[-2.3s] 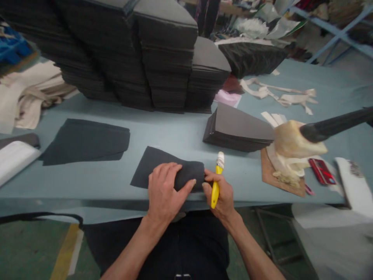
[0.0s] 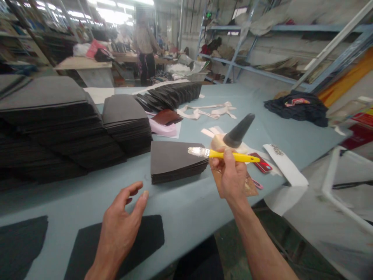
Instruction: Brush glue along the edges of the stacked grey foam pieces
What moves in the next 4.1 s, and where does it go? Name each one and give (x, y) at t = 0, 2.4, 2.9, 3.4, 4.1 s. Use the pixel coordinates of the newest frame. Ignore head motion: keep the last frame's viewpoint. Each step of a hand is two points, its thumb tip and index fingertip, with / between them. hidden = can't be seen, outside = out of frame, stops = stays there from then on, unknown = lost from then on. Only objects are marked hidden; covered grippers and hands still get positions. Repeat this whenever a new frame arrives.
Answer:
yellow-handled glue brush: (223, 155) (223, 155) (217, 152) (210, 150) (210, 135)
small stack of grey foam pieces: (177, 162) (180, 165) (182, 168) (179, 169) (176, 168)
left hand: (146, 190)/(141, 184) (151, 144)/(162, 152) (157, 150)/(161, 156) (158, 160)/(156, 164) (160, 169)/(156, 170)
right hand: (227, 148)/(217, 151) (228, 155)/(222, 151) (220, 152)/(213, 149) (214, 149)/(208, 145) (213, 132)/(207, 132)

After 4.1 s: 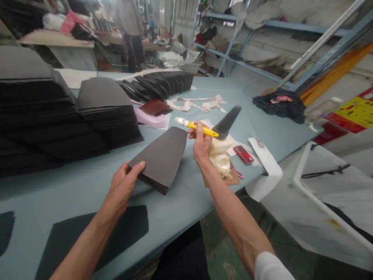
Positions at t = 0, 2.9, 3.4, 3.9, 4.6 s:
yellow-handled glue brush: (197, 127) (255, 156) (258, 159) (258, 161) (234, 167)
left hand: (145, 160)/(142, 162) (146, 160)/(139, 169) (146, 160)/(139, 169) (144, 161)/(140, 166) (146, 162)/(142, 167)
right hand: (200, 124)/(194, 124) (252, 149)/(246, 159) (254, 151)/(251, 163) (253, 153)/(251, 161) (233, 157)/(228, 164)

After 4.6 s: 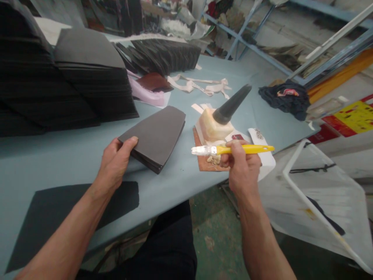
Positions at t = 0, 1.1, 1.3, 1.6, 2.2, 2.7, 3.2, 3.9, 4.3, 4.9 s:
yellow-handled glue brush: (232, 149) (199, 162) (200, 158) (204, 148) (206, 129) (210, 129) (206, 138) (206, 119) (204, 113) (209, 116)
right hand: (234, 139)/(226, 147) (198, 154)/(192, 160) (199, 151)/(193, 156) (204, 141)/(197, 146) (206, 121)/(200, 128) (211, 120)/(204, 127) (203, 131)/(198, 135) (206, 111)/(202, 117) (203, 104)/(200, 112) (208, 106)/(203, 115)

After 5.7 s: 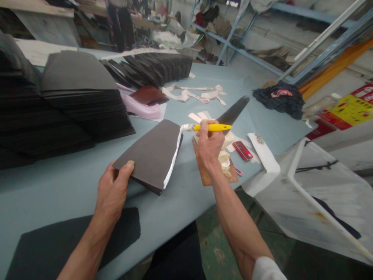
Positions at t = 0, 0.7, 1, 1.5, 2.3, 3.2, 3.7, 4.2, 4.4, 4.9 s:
yellow-handled glue brush: (206, 128) (164, 139) (148, 143) (150, 145) (155, 150) (172, 143) (191, 157) (184, 153) (167, 150) (148, 155)
small stack of grey foam pieces: (153, 156) (152, 162) (152, 165) (151, 165) (153, 163) (153, 161) (152, 158) (154, 160) (154, 162) (154, 164)
left hand: (131, 160)/(130, 160) (131, 162)/(131, 159) (133, 163)/(132, 160) (134, 163)/(132, 160) (132, 165)/(131, 162) (131, 162)/(131, 162) (133, 161)/(130, 164) (135, 164)/(128, 160) (136, 167)/(128, 160) (137, 171)/(130, 162)
right hand: (204, 119)/(201, 127) (154, 126)/(160, 137) (132, 132)/(145, 143) (140, 143)/(147, 143) (151, 152)/(151, 155) (171, 144)/(170, 146) (197, 157)/(192, 160) (188, 152)/(184, 155) (164, 150)/(163, 155) (136, 155)/(141, 161)

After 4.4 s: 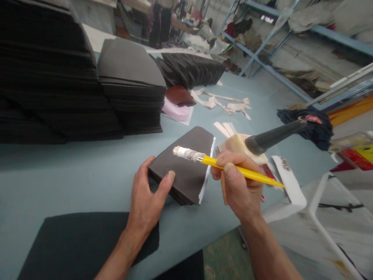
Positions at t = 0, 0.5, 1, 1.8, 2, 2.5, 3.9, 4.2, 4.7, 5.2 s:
yellow-handled glue brush: (226, 166) (202, 165) (195, 166) (198, 169) (196, 167) (200, 155) (218, 136) (221, 134) (224, 131) (229, 128)
right hand: (224, 165)/(217, 170) (189, 163)/(188, 169) (178, 166)/(181, 172) (179, 167)/(181, 174) (179, 167)/(179, 174) (187, 153)/(188, 159) (209, 133)/(206, 139) (213, 130)/(210, 136) (216, 128)/(213, 133) (222, 124)/(220, 130)

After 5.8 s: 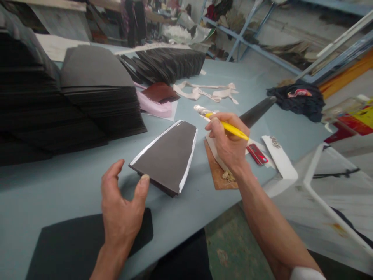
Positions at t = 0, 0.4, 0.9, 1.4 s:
yellow-handled glue brush: (221, 124) (238, 151) (256, 186) (258, 201)
left hand: (146, 174)/(127, 160) (155, 189)/(158, 168) (159, 181)/(164, 173) (158, 179)/(162, 174)
right hand: (212, 119)/(209, 122) (227, 147)/(223, 146) (242, 179)/(238, 179) (244, 196)/(239, 198)

